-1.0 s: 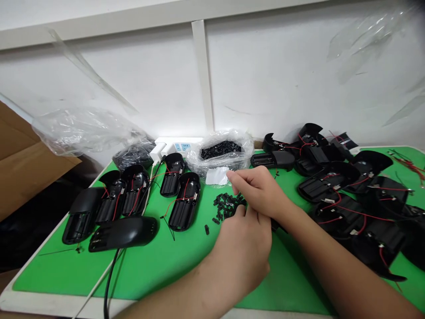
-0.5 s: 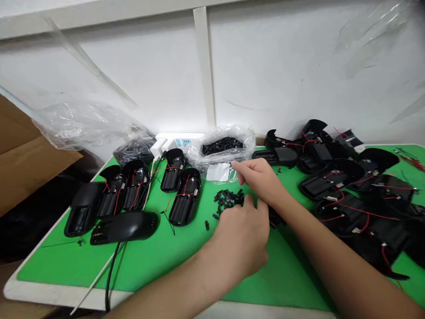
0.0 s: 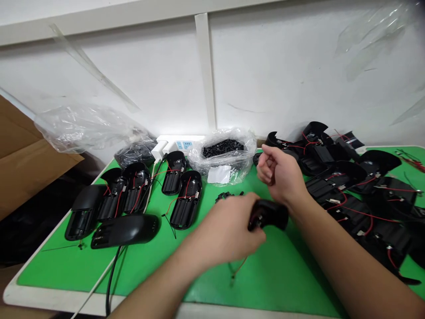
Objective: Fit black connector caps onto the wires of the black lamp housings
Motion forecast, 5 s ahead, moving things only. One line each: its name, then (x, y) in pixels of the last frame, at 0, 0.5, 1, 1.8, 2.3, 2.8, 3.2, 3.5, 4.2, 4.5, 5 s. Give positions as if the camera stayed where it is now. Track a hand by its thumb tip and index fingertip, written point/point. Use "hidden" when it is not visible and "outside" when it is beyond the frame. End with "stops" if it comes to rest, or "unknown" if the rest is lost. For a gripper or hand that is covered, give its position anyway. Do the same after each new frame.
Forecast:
black lamp housing with wires: (264, 215) (225, 188) (224, 193) (206, 170) (149, 167) (160, 169) (159, 170) (158, 173) (151, 185) stops
black lamp housing with wires: (258, 159) (258, 159) (258, 159) (258, 159) (258, 159) (258, 159) (258, 159) (276, 152) (227, 144) (202, 150) (203, 157)
left hand: (256, 226)/(261, 211) (235, 182)/(229, 175) (240, 187)/(231, 176) (223, 153)/(213, 157) (167, 171)/(148, 145) (172, 176)/(160, 149) (175, 173)/(157, 149) (175, 173)/(158, 150) (251, 154)/(220, 131) (200, 142)/(210, 142) (201, 156)/(216, 143)
right hand: (261, 147)/(261, 166) (243, 157)/(243, 178) (238, 165)/(249, 187) (266, 161)/(274, 154) (262, 165)/(269, 159) (257, 167)/(266, 158) (259, 168)/(264, 155) (266, 164)/(270, 153) (226, 187)/(218, 175) (218, 197)/(203, 182) (242, 166)/(235, 165)

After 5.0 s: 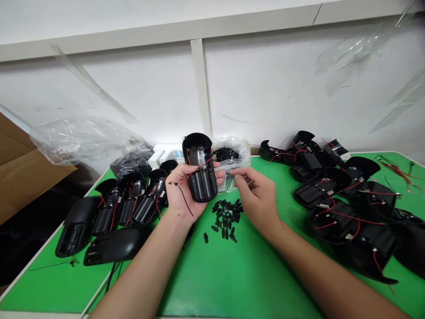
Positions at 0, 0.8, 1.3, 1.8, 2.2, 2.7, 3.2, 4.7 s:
black lamp housing with wires: (201, 168) (218, 185) (234, 172) (235, 185) (236, 182) (237, 185) (237, 183) (235, 186)
left hand: (199, 167)/(213, 154) (222, 170)/(224, 171) (218, 168)/(223, 169) (232, 178)/(231, 164) (228, 175)/(227, 172) (239, 187)/(233, 185) (243, 188)/(228, 171) (237, 175)/(233, 170)
right hand: (237, 175)/(230, 175) (232, 174)/(224, 164) (245, 162)/(230, 164) (236, 170)/(229, 164) (239, 167)/(230, 170) (238, 169)/(230, 174) (240, 168)/(231, 172) (236, 170)/(228, 172)

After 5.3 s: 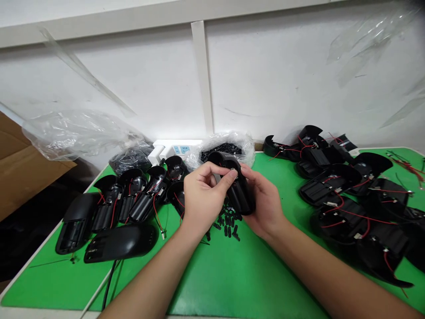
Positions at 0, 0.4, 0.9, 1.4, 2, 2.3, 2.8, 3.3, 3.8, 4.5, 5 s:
left hand: (239, 171)/(230, 176) (240, 171)/(233, 175) (240, 172)/(234, 174) (240, 175)/(235, 167) (238, 167)/(233, 162) (236, 165)/(235, 164) (240, 169)/(240, 165) (233, 164)/(228, 159) (233, 169)/(233, 162) (234, 173)/(233, 177) (233, 168)/(231, 174)
right hand: (242, 168)/(233, 162) (243, 168)/(234, 161) (244, 169)/(235, 162) (245, 166)/(237, 171) (247, 164)/(237, 172) (246, 164)/(238, 176) (245, 166)/(237, 168) (245, 164)/(236, 164) (247, 164)/(237, 161) (243, 168)/(234, 159) (240, 170)/(230, 161)

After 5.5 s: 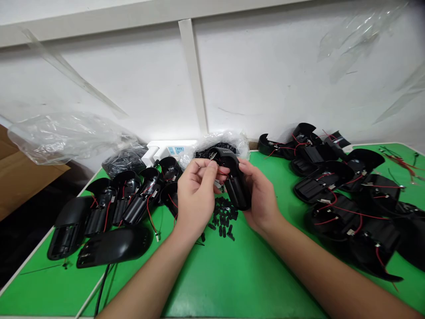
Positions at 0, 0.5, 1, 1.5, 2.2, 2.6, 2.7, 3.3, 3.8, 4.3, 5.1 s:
black lamp housing with wires: (233, 179) (233, 178) (234, 179) (236, 177) (238, 178) (239, 176) (239, 175) (242, 173) (239, 174) stops
left hand: (218, 160)/(217, 168) (221, 161)/(221, 168) (220, 178)/(229, 175) (226, 184)/(227, 178) (226, 183)/(229, 185) (231, 179)/(230, 182) (229, 177)/(229, 178) (235, 175)/(227, 171) (229, 171)/(225, 175) (224, 167)/(214, 165) (223, 169)/(224, 166)
right hand: (239, 165)/(229, 159) (242, 164)/(231, 158) (238, 166)/(229, 159) (242, 164)/(233, 158) (243, 163)/(235, 159) (245, 161)/(237, 159) (247, 160)/(238, 159) (252, 157)/(242, 161) (249, 160)/(241, 160) (245, 162)/(234, 165) (245, 162)/(232, 166)

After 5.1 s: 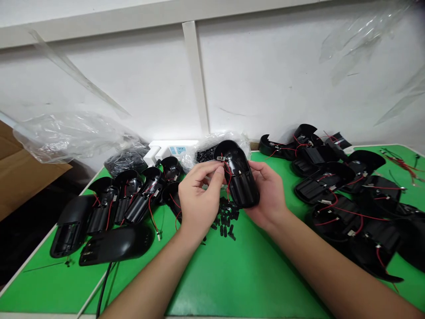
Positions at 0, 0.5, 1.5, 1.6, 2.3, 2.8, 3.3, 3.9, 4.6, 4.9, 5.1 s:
black lamp housing with wires: (240, 175) (236, 178) (238, 177) (239, 177) (237, 178) (235, 180) stops
left hand: (226, 169)/(226, 166) (218, 163)/(226, 166) (234, 169)/(230, 160) (232, 169)/(230, 160) (235, 169)/(230, 163) (236, 170)/(232, 164) (238, 171)/(232, 165) (238, 173)/(233, 166) (238, 172)/(232, 170) stops
right hand: (247, 162)/(234, 166) (243, 163)/(230, 169) (245, 161)/(236, 163) (245, 161)/(236, 164) (243, 164)/(233, 158) (241, 166)/(231, 160) stops

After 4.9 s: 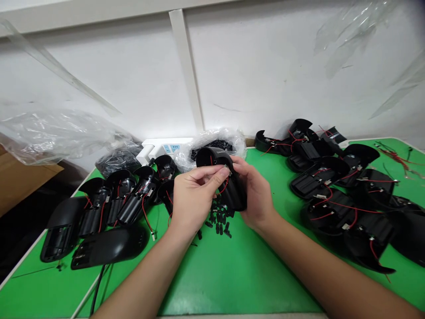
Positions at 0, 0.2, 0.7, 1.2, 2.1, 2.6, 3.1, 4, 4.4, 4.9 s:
black lamp housing with wires: (227, 179) (227, 179) (227, 180) (225, 180) (226, 178) (228, 178) (228, 178) (252, 161) (236, 168) (226, 171)
left hand: (231, 169)/(226, 169) (230, 169)/(226, 170) (232, 169)/(228, 167) (229, 168)/(225, 167) (216, 169)/(203, 162) (222, 169)/(210, 158) (222, 168)/(210, 157) (217, 182)/(217, 198) (185, 155)/(203, 159) (230, 165)/(226, 163)
right hand: (233, 164)/(224, 158) (232, 165)/(224, 159) (232, 165)/(222, 159) (229, 165)/(220, 161) (230, 172)/(220, 167) (231, 170)/(223, 164) (230, 172)/(223, 165) (259, 157)/(252, 153) (248, 153)/(225, 158) (238, 159)/(225, 152)

